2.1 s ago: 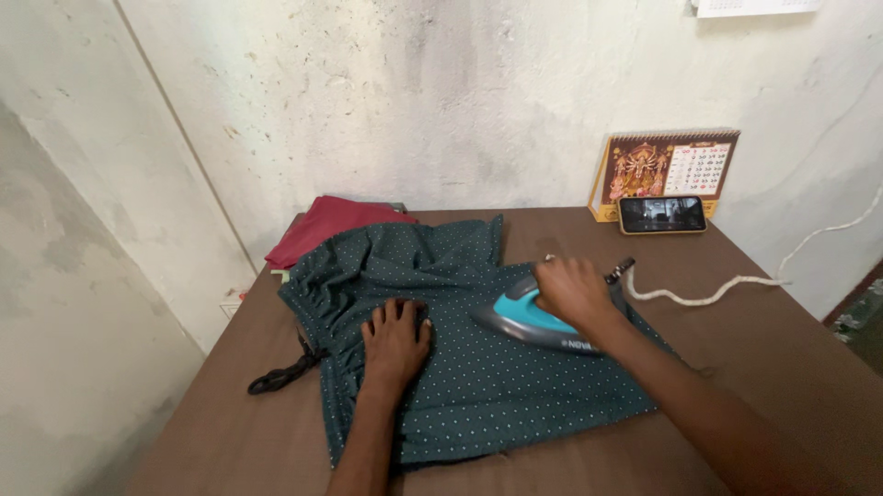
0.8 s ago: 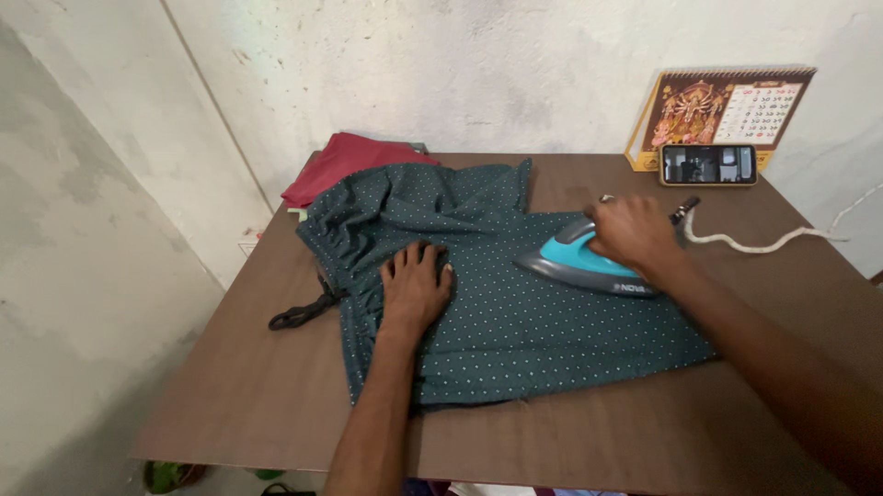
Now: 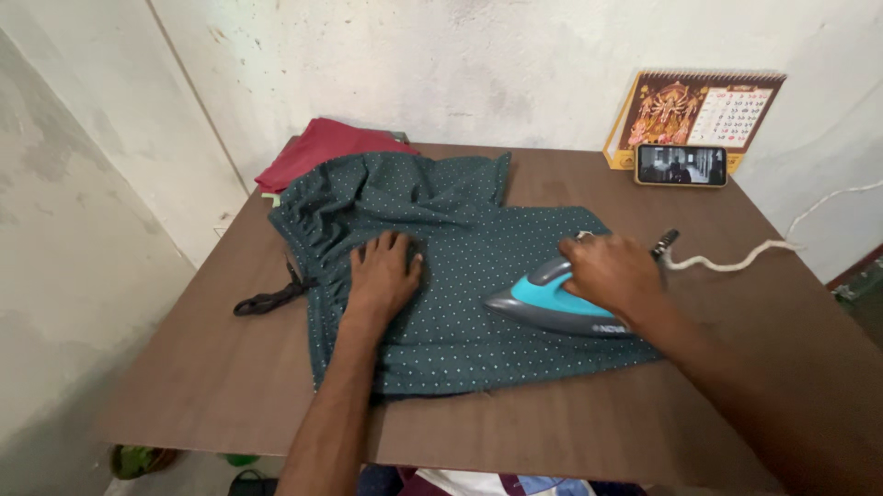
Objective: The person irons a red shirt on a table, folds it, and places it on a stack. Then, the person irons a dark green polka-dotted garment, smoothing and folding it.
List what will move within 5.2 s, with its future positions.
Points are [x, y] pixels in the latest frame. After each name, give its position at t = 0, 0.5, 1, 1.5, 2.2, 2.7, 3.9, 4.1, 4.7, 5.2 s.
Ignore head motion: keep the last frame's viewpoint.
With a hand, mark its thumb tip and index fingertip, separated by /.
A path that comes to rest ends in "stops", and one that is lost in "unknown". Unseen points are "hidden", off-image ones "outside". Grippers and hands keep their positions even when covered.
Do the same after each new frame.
turquoise and gray electric iron: [568, 299] [540, 241] [536, 276] [492, 310] [475, 290] [454, 306] [550, 320] [608, 308] [694, 263] [741, 227]
left hand: [417, 259]/[408, 242] [410, 257]/[403, 241] [408, 256]/[404, 241] [406, 254]/[403, 240] [379, 248]/[384, 241] [352, 279]/[350, 265] [366, 293]/[350, 264] [365, 292]/[350, 261] [469, 263]/[469, 241] [464, 261]/[463, 238]
right hand: [572, 273]/[576, 260] [550, 215]/[549, 206] [542, 250]/[544, 242] [507, 276]/[506, 269] [483, 259]/[481, 252] [462, 280]/[461, 268] [557, 294]/[552, 276] [619, 279]/[609, 265] [722, 231]/[724, 216] [780, 220]/[773, 228]

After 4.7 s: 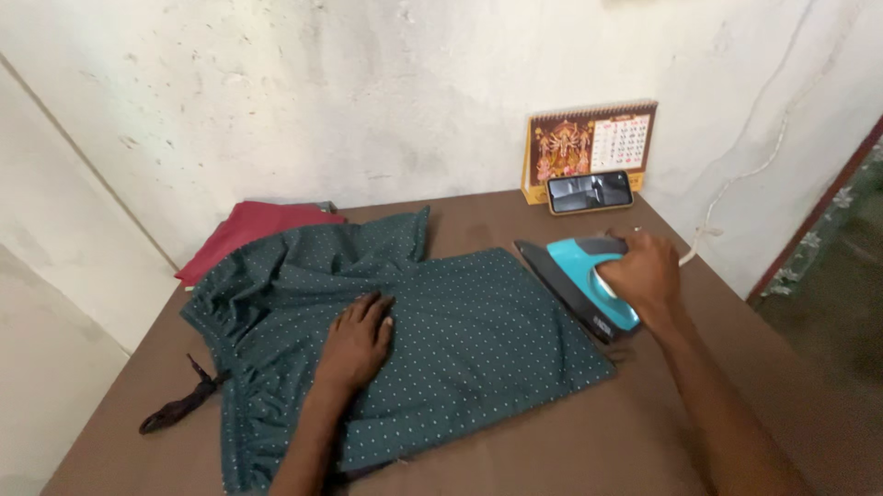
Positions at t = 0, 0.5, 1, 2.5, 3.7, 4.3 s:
turquoise and gray electric iron: [586, 282] [623, 242] stops
dark green polka-dotted shorts: [379, 338] [379, 338] [379, 338] [376, 345] [379, 329] [360, 320]
left hand: [387, 320]/[386, 298] [383, 319]/[381, 296] [383, 318]/[381, 296] outside/[258, 455] [226, 441]/[227, 411] [203, 330]/[177, 314]
right hand: [601, 250]/[601, 235] [653, 230]/[650, 237] [639, 238]/[668, 215] [541, 416]/[534, 386] [538, 392]/[531, 360] [468, 263]/[465, 228]

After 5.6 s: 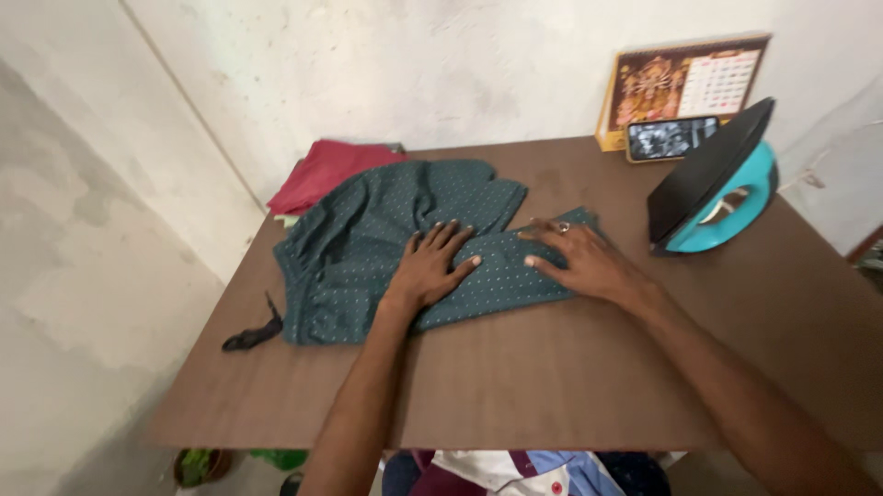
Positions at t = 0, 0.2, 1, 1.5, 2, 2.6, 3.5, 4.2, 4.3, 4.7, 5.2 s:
turquoise and gray electric iron: [717, 186] [717, 186] [715, 184] [707, 186] [548, 268] [565, 271] [538, 234] [544, 244] [545, 243] [556, 251] [559, 240]
left hand: [478, 262]/[469, 228] [468, 250]/[465, 219] [462, 245]/[463, 217] [473, 256]/[466, 223] [463, 254]/[467, 231] [461, 256]/[458, 224] [450, 262]/[449, 241] [441, 258]/[443, 241] [440, 257]/[443, 240] [440, 261]/[442, 237] [442, 262]/[434, 226]
right hand: [532, 260]/[526, 231] [605, 207]/[593, 178] [738, 186]/[776, 156] [735, 181]/[738, 176] [554, 238]/[549, 227] [572, 246]/[561, 225] [547, 207]/[549, 202] [554, 211]/[556, 208] [552, 210]/[555, 206] [561, 223]/[559, 211] [568, 216]/[571, 206]

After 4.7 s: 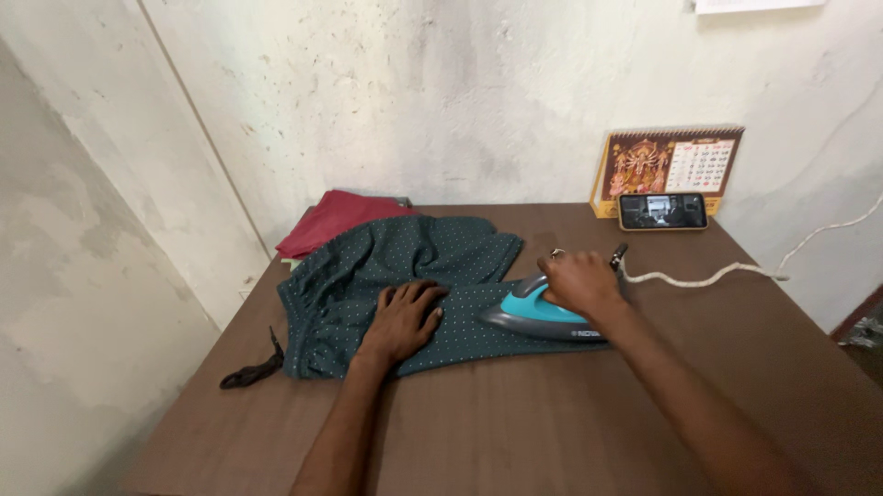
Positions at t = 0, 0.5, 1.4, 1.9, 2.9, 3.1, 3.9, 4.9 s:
turquoise and gray electric iron: [548, 310] [551, 300] [560, 312] [563, 301] stops
right hand: [553, 284]/[550, 273] [559, 278]/[562, 270] [561, 286]/[561, 276] [567, 278]/[572, 266] [571, 280]/[568, 268] stops

